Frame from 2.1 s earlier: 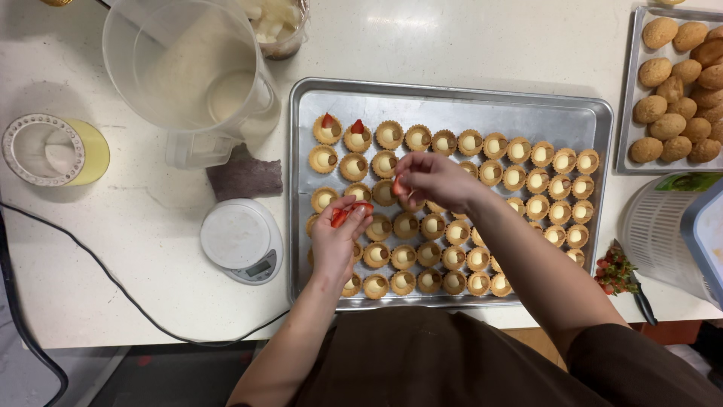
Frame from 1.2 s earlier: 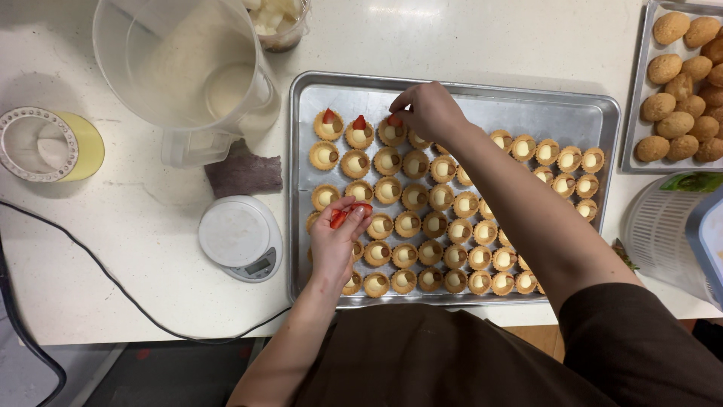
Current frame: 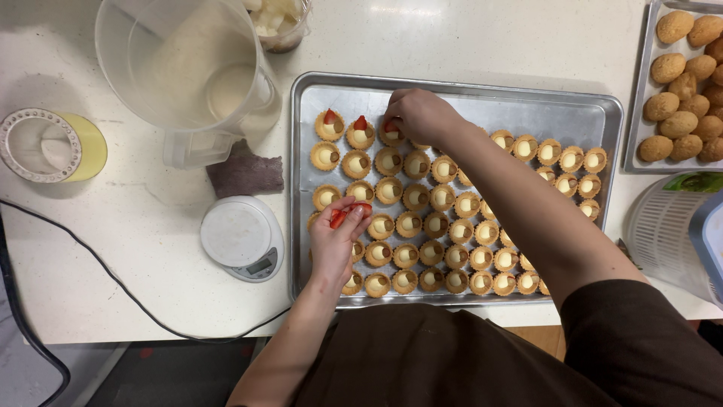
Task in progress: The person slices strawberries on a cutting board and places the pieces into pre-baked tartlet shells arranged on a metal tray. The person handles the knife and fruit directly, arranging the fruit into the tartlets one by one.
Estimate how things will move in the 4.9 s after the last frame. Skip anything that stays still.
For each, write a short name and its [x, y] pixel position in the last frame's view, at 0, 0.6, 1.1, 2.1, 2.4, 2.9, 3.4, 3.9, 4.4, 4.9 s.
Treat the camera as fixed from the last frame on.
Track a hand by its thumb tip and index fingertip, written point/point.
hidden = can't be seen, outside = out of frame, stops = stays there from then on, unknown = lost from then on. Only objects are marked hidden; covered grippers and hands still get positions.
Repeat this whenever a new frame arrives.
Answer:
handful of strawberry slices: [343, 215] [373, 215] [368, 216] [364, 218] [364, 218] [379, 217] [397, 227] [391, 220] [384, 217] [378, 220]
strawberry slice: [392, 124] [408, 132] stops
strawberry slice: hidden [397, 211] [424, 180] [433, 130] [433, 132] [440, 140] stops
strawberry slice: hidden hidden hidden hidden hidden hidden hidden [402, 220] [429, 203] [460, 144]
left hand: [358, 210]/[356, 199] [392, 213]/[388, 195] [388, 214]/[384, 195] [384, 213]/[379, 197] [384, 213]/[380, 197] [388, 203]/[395, 194] [393, 207]/[410, 202] [399, 207]/[405, 200] [392, 205]/[397, 199] [388, 206]/[391, 200]
right hand: [394, 122]/[387, 118] [402, 218]/[395, 200] [432, 183]/[420, 168] [435, 132]/[431, 127] [436, 134]/[431, 128] [427, 187]/[420, 178] [411, 230]/[408, 212] [409, 231]/[409, 212] [433, 208]/[433, 203] [466, 142]/[460, 136]

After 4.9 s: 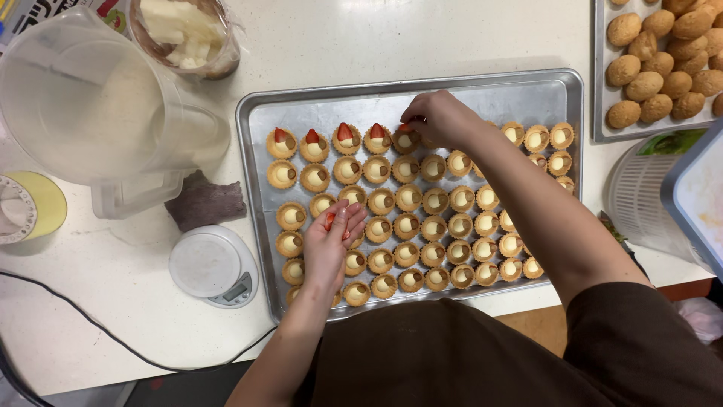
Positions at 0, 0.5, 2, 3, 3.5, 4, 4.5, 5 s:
handful of strawberry slices: [336, 225] [333, 224] [367, 224] [363, 228] [356, 227] [372, 240] [387, 242] [368, 241]
strawberry slice: hidden hidden [381, 223] [417, 178] [414, 174] [413, 193] [416, 242] [445, 159]
left hand: [341, 210]/[347, 201] [339, 209]/[346, 201] [370, 217]/[378, 196] [374, 221]/[379, 205] [366, 220]/[371, 207] [374, 219]/[384, 209] [408, 238]/[414, 230] [392, 237]/[393, 227]
right hand: [411, 126]/[404, 120] [406, 131]/[399, 127] [392, 239]/[387, 211] [441, 175]/[439, 167] [414, 181]/[420, 166] [416, 198]/[419, 192] [427, 248]/[421, 229] [451, 160]/[445, 157]

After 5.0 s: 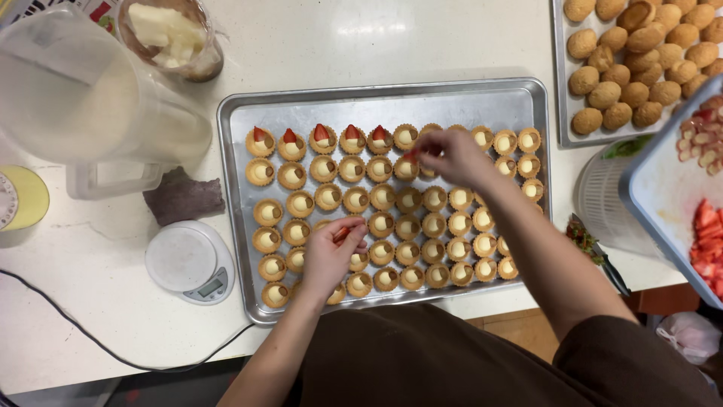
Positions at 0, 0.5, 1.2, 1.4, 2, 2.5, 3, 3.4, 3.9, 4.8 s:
handful of strawberry slices: [341, 234] hidden hidden hidden [340, 235] [367, 240] [367, 255] [353, 248] [352, 247] hidden
strawberry slice: [412, 155] [401, 125] stops
strawberry slice: hidden hidden hidden hidden hidden [370, 230] [408, 215] [435, 125] [426, 128] [428, 122]
left hand: [363, 229]/[366, 222] [355, 226]/[357, 220] [354, 226]/[357, 219] [354, 226]/[357, 219] [340, 216]/[350, 211] [363, 231]/[371, 209] [367, 235]/[374, 220] [352, 226]/[361, 216] [351, 224]/[359, 215] [354, 204]/[384, 202]
right hand: [420, 158]/[414, 156] [406, 126]/[402, 121] [404, 129]/[400, 117] [404, 128]/[400, 124] [414, 125]/[410, 112] [380, 253]/[376, 226] [411, 219]/[407, 212] [439, 125]/[436, 118] [427, 126]/[424, 124] [396, 216]/[387, 191]

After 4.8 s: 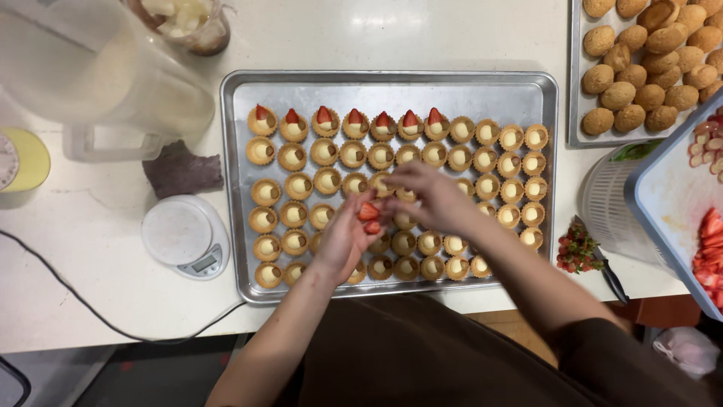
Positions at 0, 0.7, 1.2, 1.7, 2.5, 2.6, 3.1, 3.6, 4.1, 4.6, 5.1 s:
strawberry slice: [368, 211] [478, 114] [459, 117] [459, 123] [458, 121] [459, 121] [454, 117] stops
strawberry slice: [372, 227] [375, 235] [370, 236] [369, 234] [368, 231] [368, 232] [374, 235] [397, 261] [433, 238] [463, 210] [484, 135]
left hand: [348, 194]/[381, 193] [359, 199]/[384, 203] [357, 201]/[378, 206] [357, 200]/[378, 206] [356, 198]/[376, 203] [356, 198]/[376, 202] [351, 204]/[380, 199] [370, 227]/[400, 217] [403, 210]/[425, 206] [442, 176]/[448, 175] [420, 184]/[433, 187]
right hand: [390, 208]/[383, 182] [478, 119]/[475, 110] [463, 116]/[457, 112] [466, 123]/[453, 121] [461, 120]/[450, 120] [459, 124]/[450, 116] [451, 167]/[446, 161] [398, 276]/[398, 258] [448, 230]/[443, 223] [465, 220]/[460, 205] [489, 141]/[485, 132]

